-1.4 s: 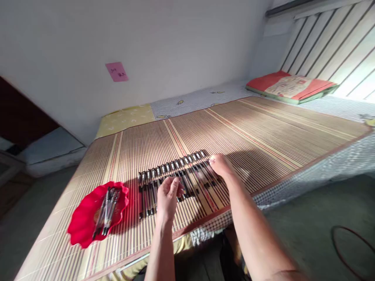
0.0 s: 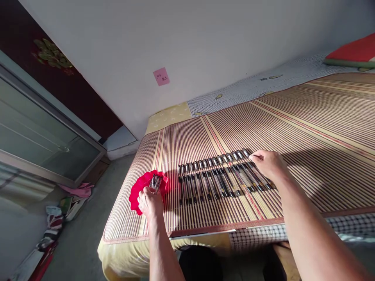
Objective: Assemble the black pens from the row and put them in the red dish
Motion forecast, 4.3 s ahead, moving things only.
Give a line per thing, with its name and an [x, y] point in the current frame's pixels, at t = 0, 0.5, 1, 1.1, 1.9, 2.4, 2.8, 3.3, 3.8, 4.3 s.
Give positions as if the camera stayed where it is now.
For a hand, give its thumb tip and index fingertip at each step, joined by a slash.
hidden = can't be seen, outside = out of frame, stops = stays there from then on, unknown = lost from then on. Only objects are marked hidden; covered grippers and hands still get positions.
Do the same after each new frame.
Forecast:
black pen with clear barrel: hidden [164, 182] [200, 167] [209, 166] [213, 166] [214, 168] [215, 168] [213, 169] [216, 169] [217, 170]
clear and black pen cap: hidden [166, 177] [203, 157] [212, 158] [257, 144] [251, 147] [251, 147] stops
right hand: [252, 157]/[250, 159] [250, 157]/[249, 159] [220, 157]/[220, 161] [210, 163]/[212, 166] [255, 147]/[253, 147] [249, 150]/[248, 148] [249, 150]/[247, 148] [217, 157]/[219, 162] [215, 159]/[216, 162] [216, 161]/[215, 165]

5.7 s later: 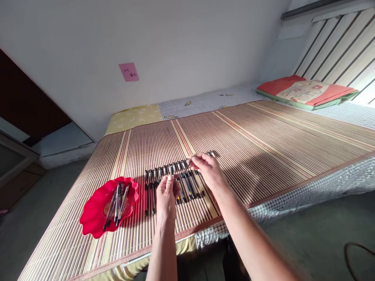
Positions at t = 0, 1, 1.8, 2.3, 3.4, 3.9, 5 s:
black pen with clear barrel: [174, 178] [187, 173] [225, 172] stops
thin pen refill: [184, 169] [202, 177] [231, 170] stops
left hand: [174, 173]/[178, 178] [187, 174]/[190, 182] [178, 175]/[178, 177] [177, 174]/[178, 178] [180, 176]/[181, 179] [181, 176]/[182, 179] [231, 214]/[221, 221]
right hand: [191, 158]/[190, 159] [187, 164]/[188, 166] [217, 160]/[217, 162] [219, 160]/[220, 162] [222, 170]/[223, 169] [223, 171]/[222, 170] [208, 148]/[204, 149]

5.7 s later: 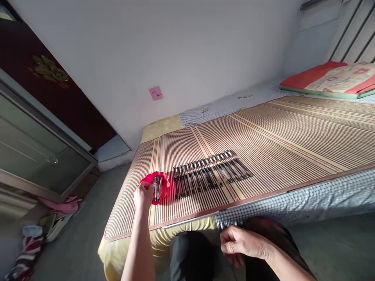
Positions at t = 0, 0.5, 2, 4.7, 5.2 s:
black pen with clear barrel: [152, 186] [155, 181] [237, 273] hidden [210, 232]
clear and black pen cap: hidden hidden [287, 211] [236, 148] [239, 151]
left hand: [152, 185]/[151, 186] [155, 182]/[155, 185] [244, 278]/outside unknown
right hand: [219, 252]/[228, 256] [217, 249]/[221, 251] [284, 205]/[279, 211] [230, 149]/[233, 151] [224, 182]/[225, 189]

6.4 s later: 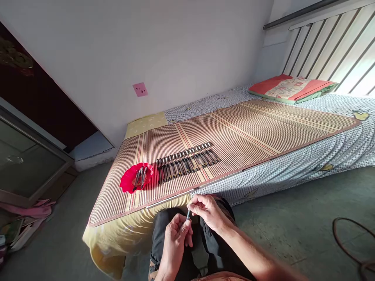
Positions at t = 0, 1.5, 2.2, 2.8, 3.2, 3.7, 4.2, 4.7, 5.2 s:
black pen with clear barrel: [188, 216] [193, 215] [183, 224] [185, 206] [199, 204] [205, 195] [203, 197] [209, 191] [222, 153]
thin pen refill: hidden hidden [217, 186] [196, 209] [209, 209] [212, 199] [210, 203] [219, 195] [231, 153]
left hand: [192, 218]/[191, 229] [191, 221]/[195, 230] [186, 214]/[187, 224] [186, 202]/[185, 209] [201, 207]/[200, 215] [206, 197]/[207, 203] [204, 200]/[205, 208] [202, 199]/[203, 201] [199, 207]/[201, 214]
right hand: [186, 206]/[191, 211] [194, 204]/[191, 208] [223, 176]/[220, 176] [199, 194]/[196, 198] [196, 194]/[199, 197] [204, 180]/[206, 184] [201, 185]/[203, 189] [208, 176]/[210, 180] [217, 148]/[218, 147]

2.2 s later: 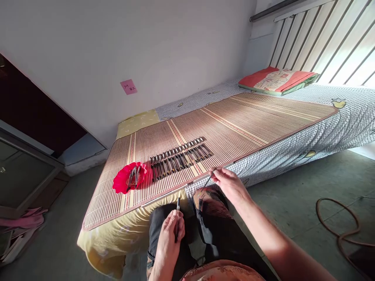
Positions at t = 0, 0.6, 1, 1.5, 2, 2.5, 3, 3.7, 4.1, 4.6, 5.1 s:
black pen with clear barrel: [177, 219] [179, 202] [191, 198] [198, 189] [196, 191] [201, 185] [214, 148] stops
thin pen refill: [208, 180] [188, 204] [201, 203] [204, 192] [202, 196] [211, 188] [222, 147] [218, 148] [216, 148] [213, 149] hidden
left hand: [179, 210]/[181, 219] [179, 198]/[179, 205] [194, 201]/[194, 209] [198, 191]/[200, 197] [197, 194]/[198, 202] [194, 193]/[196, 196] [193, 201]/[196, 208] [194, 201]/[196, 210] stops
right hand: [213, 170]/[211, 170] [190, 189]/[188, 194] [189, 189]/[192, 192] [196, 175]/[199, 178] [193, 180]/[196, 184] [199, 171]/[202, 174] [209, 143]/[209, 142] [206, 143]/[208, 142] [206, 144]/[208, 143] [212, 149]/[211, 149] [207, 152]/[206, 156]

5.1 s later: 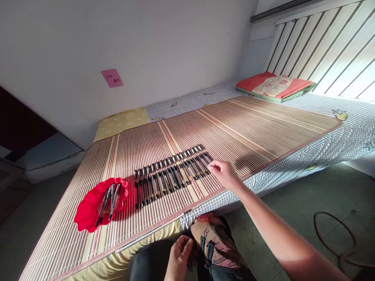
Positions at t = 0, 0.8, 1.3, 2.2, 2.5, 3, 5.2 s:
black pen with clear barrel: hidden hidden hidden [117, 189] [111, 191] [164, 237] hidden
clear and black pen cap: hidden hidden hidden [119, 185] [114, 184] [165, 223] [205, 143]
left hand: [194, 237]/[194, 248] [199, 248]/[200, 258] [140, 237]/[141, 242] [122, 190]/[117, 195] [115, 198]/[111, 200] [169, 249]/[164, 254] unknown
right hand: [210, 168]/[209, 172] [182, 236]/[183, 247] [178, 230]/[179, 238] [178, 226]/[179, 234] [178, 227]/[178, 233] [173, 223]/[175, 229] [200, 145]/[202, 144]

